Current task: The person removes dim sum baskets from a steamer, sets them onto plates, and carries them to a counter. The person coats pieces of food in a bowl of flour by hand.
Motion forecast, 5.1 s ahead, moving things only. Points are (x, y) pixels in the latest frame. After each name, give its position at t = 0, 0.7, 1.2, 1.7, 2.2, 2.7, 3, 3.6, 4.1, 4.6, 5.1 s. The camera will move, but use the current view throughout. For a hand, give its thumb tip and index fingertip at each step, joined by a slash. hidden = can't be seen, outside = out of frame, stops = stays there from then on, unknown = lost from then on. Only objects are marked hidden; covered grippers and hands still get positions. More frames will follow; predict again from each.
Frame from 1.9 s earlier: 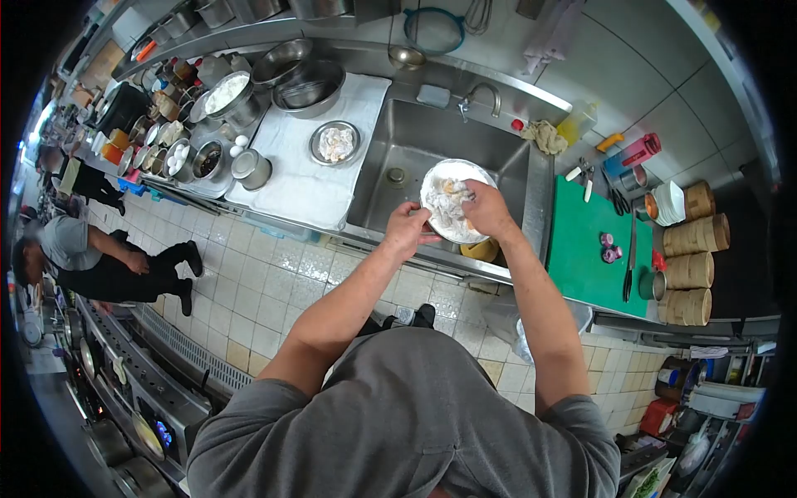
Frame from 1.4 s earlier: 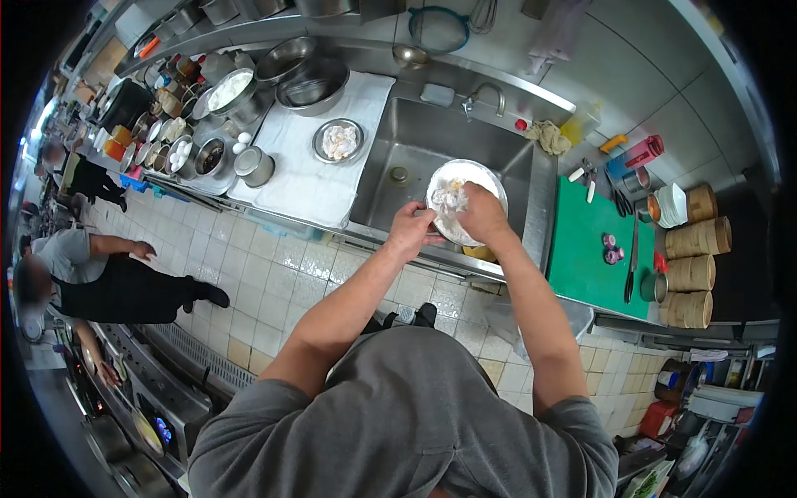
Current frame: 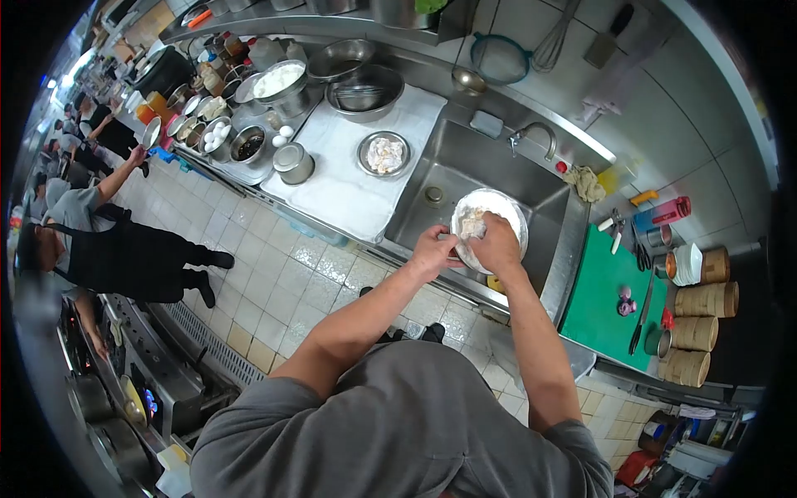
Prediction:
bowl of flour: (489, 229) (453, 194) (436, 191) (418, 179) (363, 172) (326, 190) (342, 180) (495, 238) (548, 279) (564, 292) (579, 342)
flour-coated food piece: (473, 224) (439, 206) (432, 186) (406, 175) (385, 130) (376, 149) hidden hidden hidden hidden hidden
flour-coated food piece: hidden hidden hidden hidden hidden hidden hidden (487, 215) (541, 274) (570, 283) (594, 328)
left hand: (458, 236)/(456, 232) (422, 206)/(422, 203) (405, 198)/(406, 197) (386, 189)/(389, 187) (334, 190)/(336, 188) (300, 210)/(302, 206) (313, 200)/(316, 196) (463, 238)/(464, 234) (519, 276)/(519, 272) (536, 286)/(535, 279) (562, 326)/(563, 324)
right hand: (477, 234)/(484, 220) (454, 216)/(451, 205) (447, 185)/(449, 167) (415, 181)/(423, 168) (388, 133)/(388, 119) (377, 145)/(381, 135) (372, 143)/(376, 133) (497, 223)/(494, 203) (555, 280)/(546, 265) (574, 290)/(578, 266) (583, 343)/(593, 330)

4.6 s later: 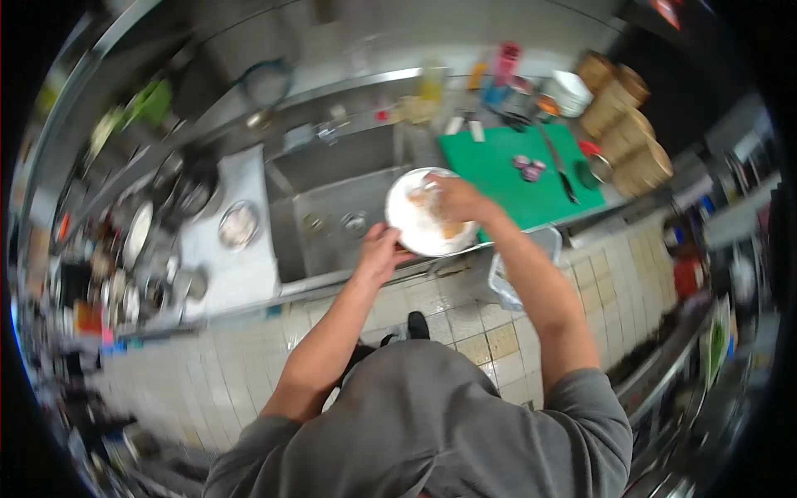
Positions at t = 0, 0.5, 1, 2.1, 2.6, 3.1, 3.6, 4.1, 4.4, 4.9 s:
bowl of flour: (431, 212) (490, 238) (527, 246) (416, 223) (315, 234) (265, 239) (238, 242) (225, 259) (216, 275) (213, 271)
flour-coated food piece: (431, 199) (489, 215) (544, 232) (403, 220) (313, 231) (269, 233) (222, 239) (213, 220) (222, 209) hidden
left hand: (398, 228)/(398, 222) (453, 239)/(458, 236) (496, 244)/(495, 242) (392, 239)/(390, 236) (300, 252)/(301, 249) (253, 256)/(254, 253) (227, 263)/(231, 260) (217, 286)/(220, 283) (211, 302)/(211, 299) (206, 299)/(209, 295)
right hand: (439, 202)/(427, 180) (486, 237)/(488, 218) (552, 231)/(549, 223) (405, 218)/(402, 203) (315, 217)/(303, 207) (271, 223)/(262, 216) (231, 241)/(224, 235) (215, 220)/(215, 213) (221, 208)/(223, 197) (212, 237)/(208, 234)

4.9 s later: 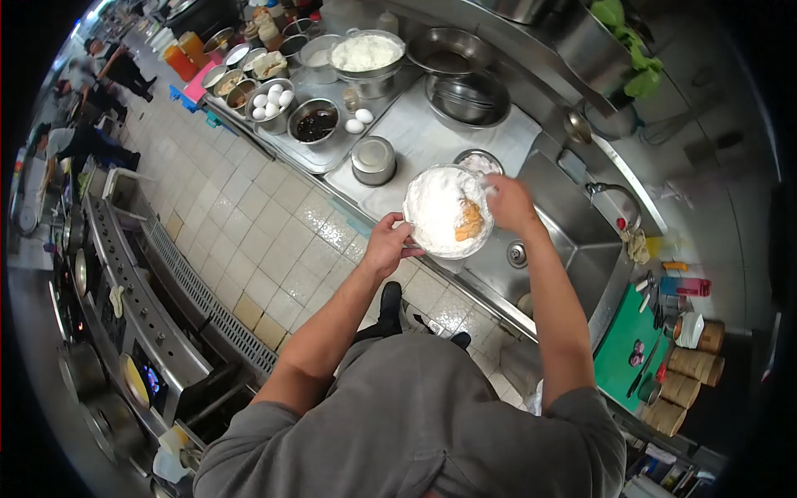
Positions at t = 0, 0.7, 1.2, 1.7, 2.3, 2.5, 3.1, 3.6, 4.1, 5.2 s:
bowl of flour: (448, 212) (588, 321) (614, 350) (610, 351) (613, 350) (610, 352) (606, 353) (604, 347) (605, 340) (595, 340)
flour-coated food piece: hidden (584, 320) (619, 346) (614, 341) (612, 341) (607, 341) (605, 336) (606, 337) (611, 329) (597, 330)
left hand: (412, 227)/(413, 220) (566, 317)/(563, 309) (598, 350)/(594, 342) (594, 350)/(591, 343) (596, 351)/(595, 345) (594, 353)/(591, 345) (589, 351)/(586, 342) (585, 348)/(581, 337) (586, 344)/(583, 337) (574, 344)/(570, 334)
right hand: (494, 196)/(486, 182) (592, 332)/(596, 311) (620, 356)/(629, 339) (614, 349)/(622, 337) (612, 347)/(615, 337) (607, 345)/(615, 337) (606, 341)/(618, 326) (609, 341)/(614, 329) (616, 339)/(622, 323) (605, 341)/(607, 333)

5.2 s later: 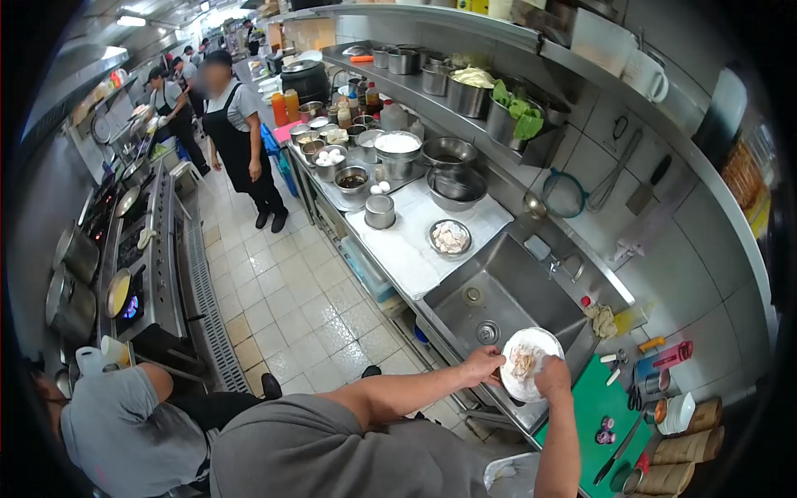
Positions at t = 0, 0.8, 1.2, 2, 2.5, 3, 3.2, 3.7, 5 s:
bowl of flour: (532, 364) (521, 361) (499, 336) (404, 245) (407, 234) (427, 240) (434, 246) (443, 261) (543, 355)
flour-coated food piece: (536, 359) (526, 353) (517, 329) (456, 226) hidden hidden hidden hidden hidden
flour-coated food piece: (521, 364) (521, 364) (521, 364) (521, 364) (521, 364) (482, 304) (483, 307) (480, 316) (531, 365)
left hand: (506, 360)/(505, 357) (495, 358)/(494, 354) (470, 335)/(470, 332) (379, 243)/(382, 243) (387, 231)/(391, 235) (412, 233)/(415, 238) (417, 238)/(420, 241) (422, 253)/(425, 258) (517, 350)/(516, 348)
right hand: (545, 370)/(548, 363) (535, 366)/(537, 358) (520, 334)/(523, 322) (459, 229)/(463, 226) (457, 233)/(462, 225) (436, 249)/(444, 243) (440, 253)/(450, 247) (433, 260)/(451, 249) (546, 355)/(550, 348)

